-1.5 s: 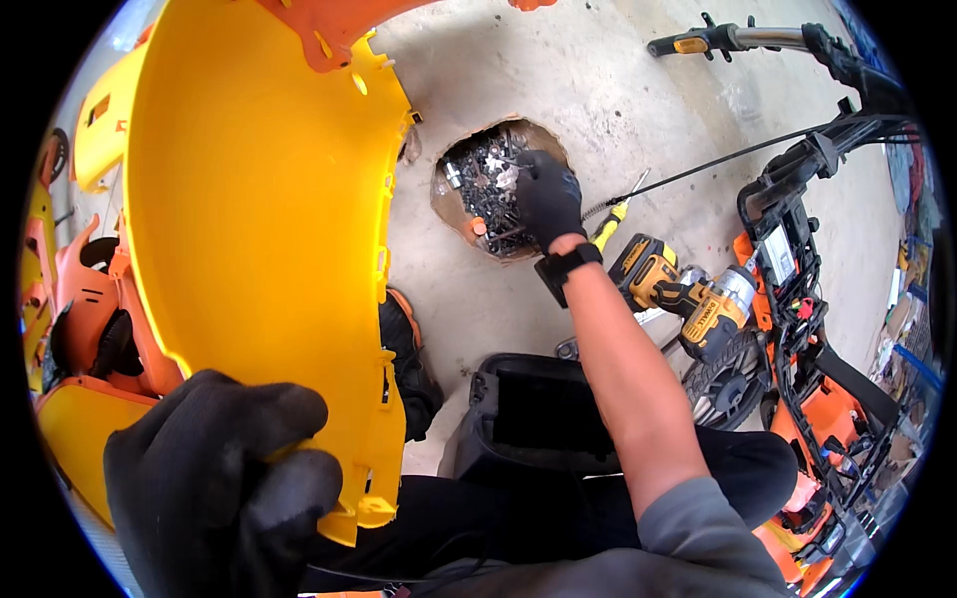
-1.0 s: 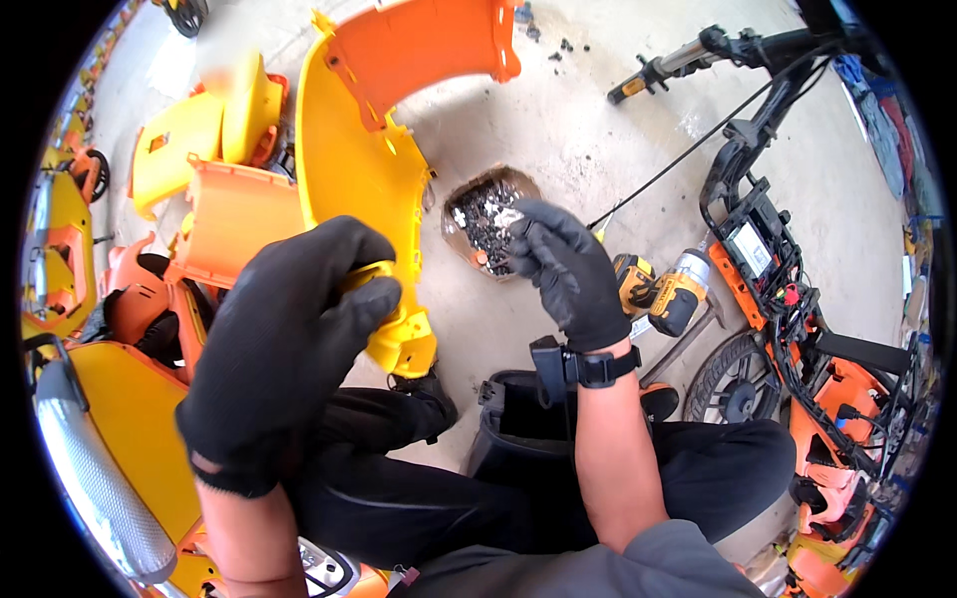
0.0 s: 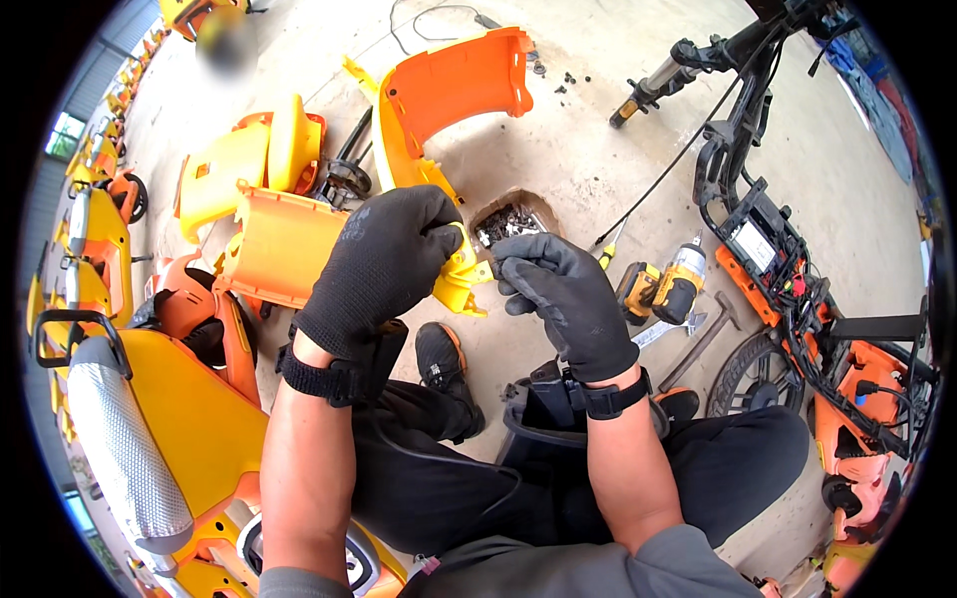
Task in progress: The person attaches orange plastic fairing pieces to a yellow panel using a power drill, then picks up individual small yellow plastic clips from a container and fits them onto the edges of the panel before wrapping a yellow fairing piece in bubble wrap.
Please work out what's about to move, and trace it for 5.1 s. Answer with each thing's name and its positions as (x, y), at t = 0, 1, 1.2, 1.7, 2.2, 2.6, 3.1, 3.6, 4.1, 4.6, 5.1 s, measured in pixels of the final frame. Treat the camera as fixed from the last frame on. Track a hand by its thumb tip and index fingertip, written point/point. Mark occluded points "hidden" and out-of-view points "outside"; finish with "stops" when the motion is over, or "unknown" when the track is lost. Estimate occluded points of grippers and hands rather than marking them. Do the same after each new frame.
left hand: (446, 235)/(443, 228) (451, 233)/(450, 225) (451, 235)/(452, 227) (459, 234)/(452, 233) (461, 233)/(449, 232) (462, 235)/(449, 230) (460, 232)/(447, 227) (458, 230)/(446, 225) (465, 230)/(452, 223) (468, 230)/(458, 223) (470, 238)/(458, 230)
right hand: (517, 262)/(502, 249) (515, 261)/(499, 250) (522, 259)/(502, 249) (512, 262)/(492, 252) (521, 259)/(496, 249) (520, 258)/(494, 250) (520, 258)/(494, 251) (517, 256)/(490, 249) (511, 258)/(490, 253) (511, 255)/(493, 260) (496, 266)/(492, 277)

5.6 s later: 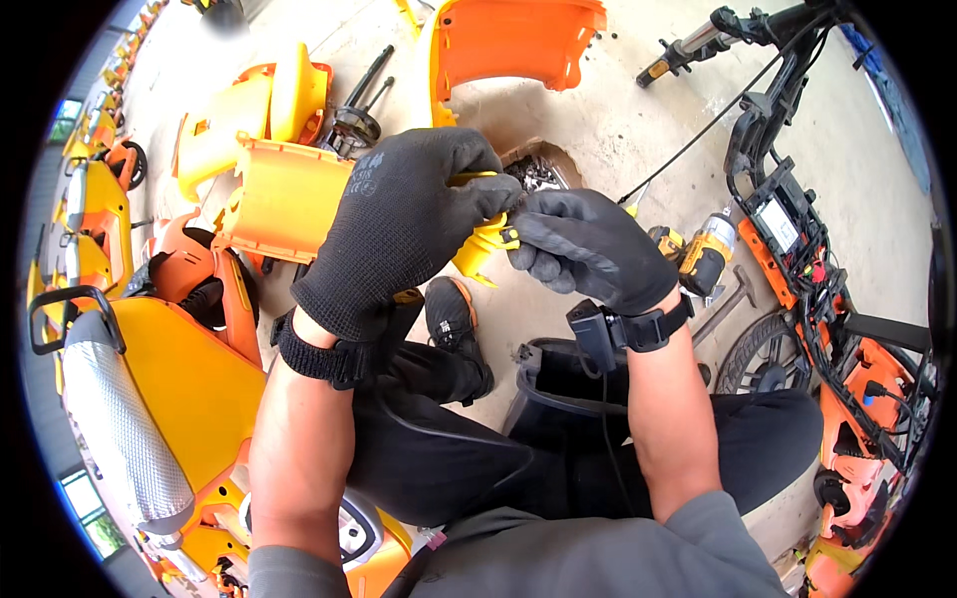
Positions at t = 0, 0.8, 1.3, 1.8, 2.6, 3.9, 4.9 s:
left hand: (495, 189)/(483, 177) (488, 181)/(477, 173) (493, 188)/(484, 176) (485, 186)/(474, 177) (487, 179)/(474, 176) (495, 181)/(478, 180) (500, 168)/(479, 171)
right hand: (527, 220)/(514, 239) (535, 212)/(513, 228) (531, 219)/(510, 238) (525, 218)/(503, 237) (523, 213)/(513, 230) (501, 236)/(508, 253) (519, 220)/(511, 237)

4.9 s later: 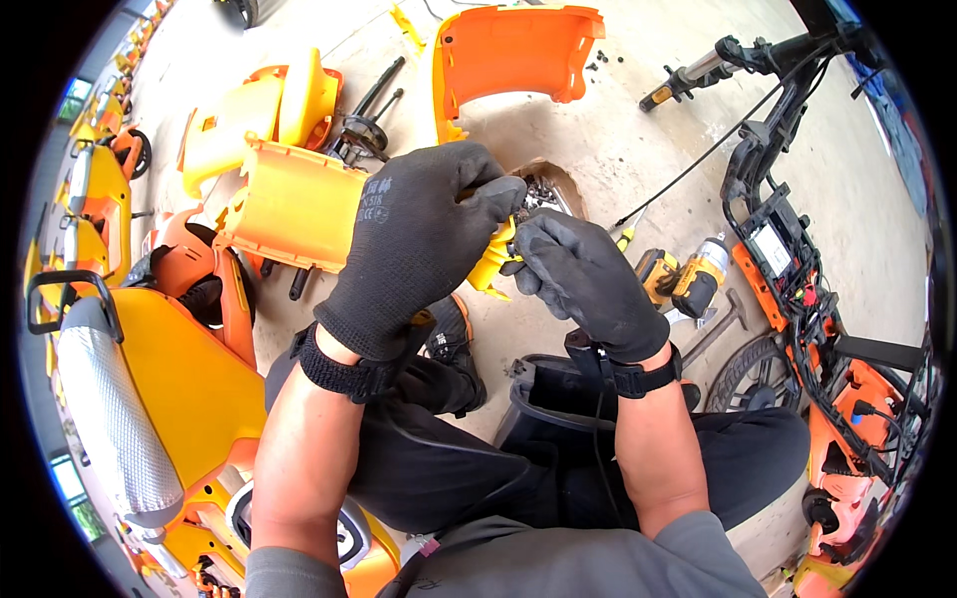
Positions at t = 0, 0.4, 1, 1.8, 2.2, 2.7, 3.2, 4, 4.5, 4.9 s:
small black metal clip: (513, 248) (509, 251) (503, 256) (499, 257) (500, 260) (501, 264) (501, 268) (503, 263) (497, 264) hidden
left hand: (509, 189)/(488, 190) (504, 195)/(486, 195) (491, 197)/(473, 198) (497, 197)/(479, 195) (501, 199)/(483, 194) (501, 210)/(483, 206) (496, 204)/(478, 202) (500, 195)/(485, 193) (489, 194)/(476, 200) (541, 253)/(518, 194)
right hand: (524, 240)/(515, 255) (512, 251)/(506, 266) (528, 249)/(511, 257) (512, 246)/(500, 261) (505, 252)/(503, 267) (500, 272)/(519, 282) (552, 218)/(527, 234) (521, 267)/(516, 278) (579, 198)/(551, 221) (504, 275)/(484, 297)

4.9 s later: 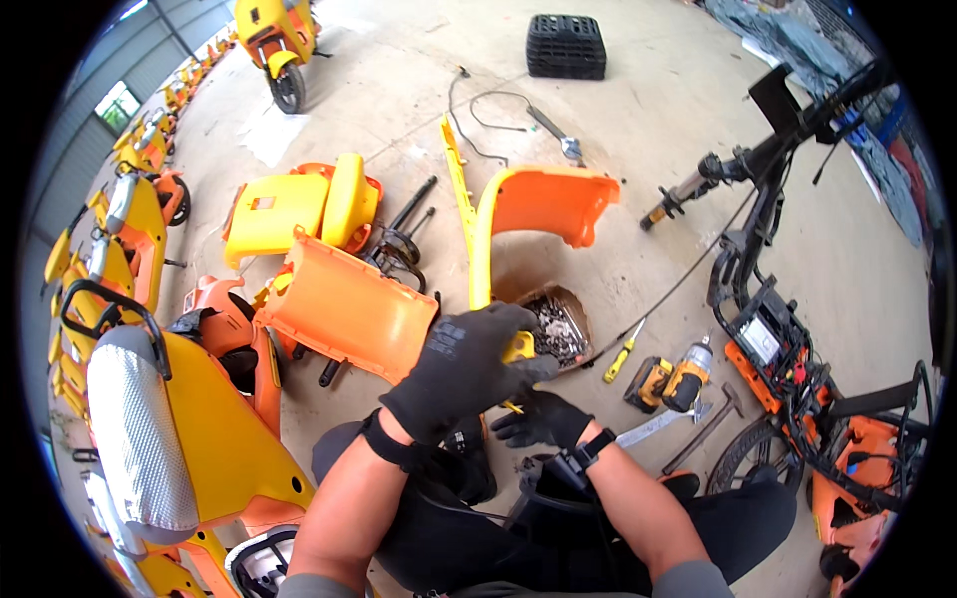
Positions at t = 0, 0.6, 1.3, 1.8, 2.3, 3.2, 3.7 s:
yellow panel with orange fairing attached: (481, 254) (490, 232) (515, 211) (470, 236) (460, 247) (512, 245) (512, 245)
left hand: (547, 366)/(532, 322) (541, 369)/(528, 311) (457, 289)/(449, 255) (563, 372)/(559, 332) (561, 363)/(558, 337) (580, 293)/(577, 278) (537, 284)/(534, 281)
right hand: (518, 383)/(500, 401) (520, 348)/(502, 340) (533, 288)/(530, 282) (458, 323)/(465, 326) (429, 346)/(438, 347) unknown

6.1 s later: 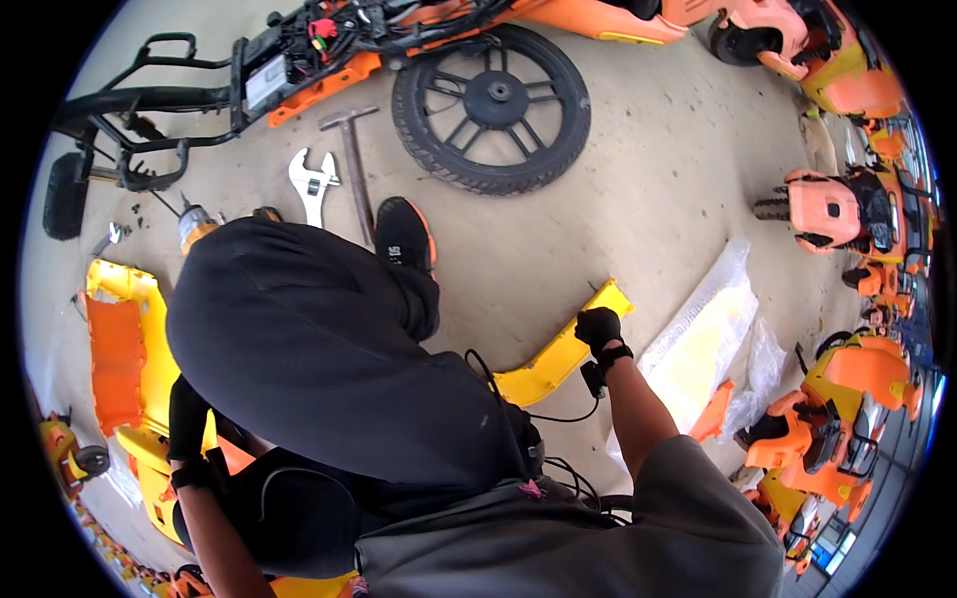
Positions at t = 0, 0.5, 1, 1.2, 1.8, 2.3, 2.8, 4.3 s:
yellow fairing panel with round hole: (700, 359) (700, 359) (700, 359) (700, 359) (700, 359) (700, 359) (689, 362) (477, 129)
bubble wrap bag: (695, 351) (695, 351) (695, 351) (695, 351) (695, 351) (695, 351) (688, 357) (452, 130)
left hand: (209, 382)/(210, 377) (216, 369)/(220, 361) (224, 364)/(223, 355) (236, 358)/(232, 351) (253, 351)/(246, 346) (234, 351)/(234, 332) (214, 383)/(212, 365) (273, 198)/(272, 181)
right hand: (580, 324)/(582, 322) (512, 258)/(513, 260) (426, 205)/(428, 205) (352, 178)/(348, 174) (182, 161)/(189, 159) (682, 306)/(685, 316) (645, 429)/(646, 429) (361, 123)/(349, 126)

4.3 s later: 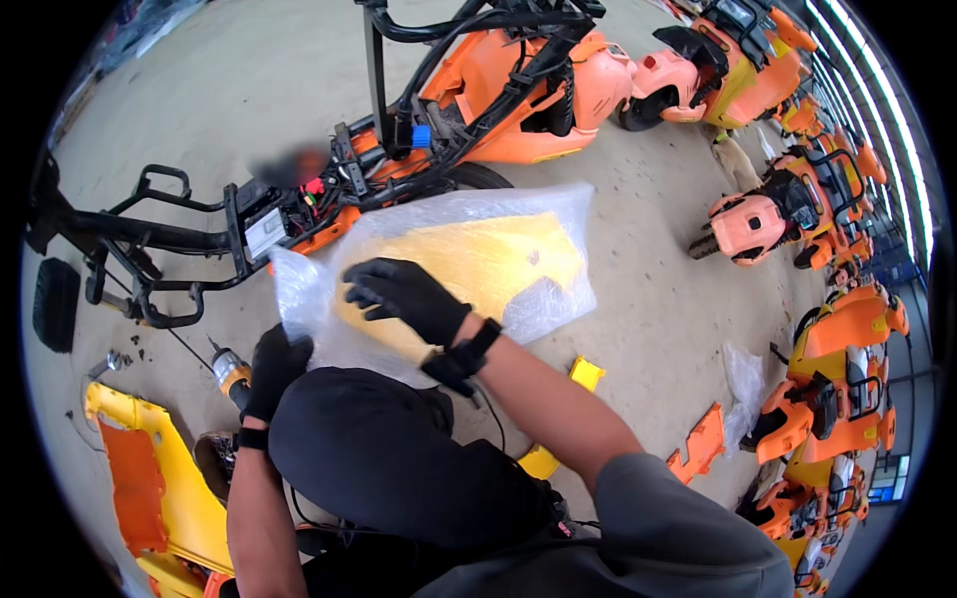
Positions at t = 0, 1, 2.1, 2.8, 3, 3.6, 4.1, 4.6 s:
yellow fairing panel with round hole: (464, 274) (400, 291) (525, 283) (776, 218) (783, 200) (842, 196) (890, 232) (904, 244)
bubble wrap bag: (444, 277) (390, 294) (489, 284) (739, 246) (753, 217) (738, 191) (764, 242) (761, 265)
left hand: (305, 342)/(297, 327) (283, 357)/(257, 348) (371, 418)/(363, 403) (338, 388)/(337, 385) (328, 382)/(324, 382) (323, 383)/(322, 385) stops
right hand: (375, 279)/(363, 281) (581, 312)/(579, 300) (711, 271)/(708, 250) (869, 175)/(870, 176) (890, 177)/(892, 177) unknown

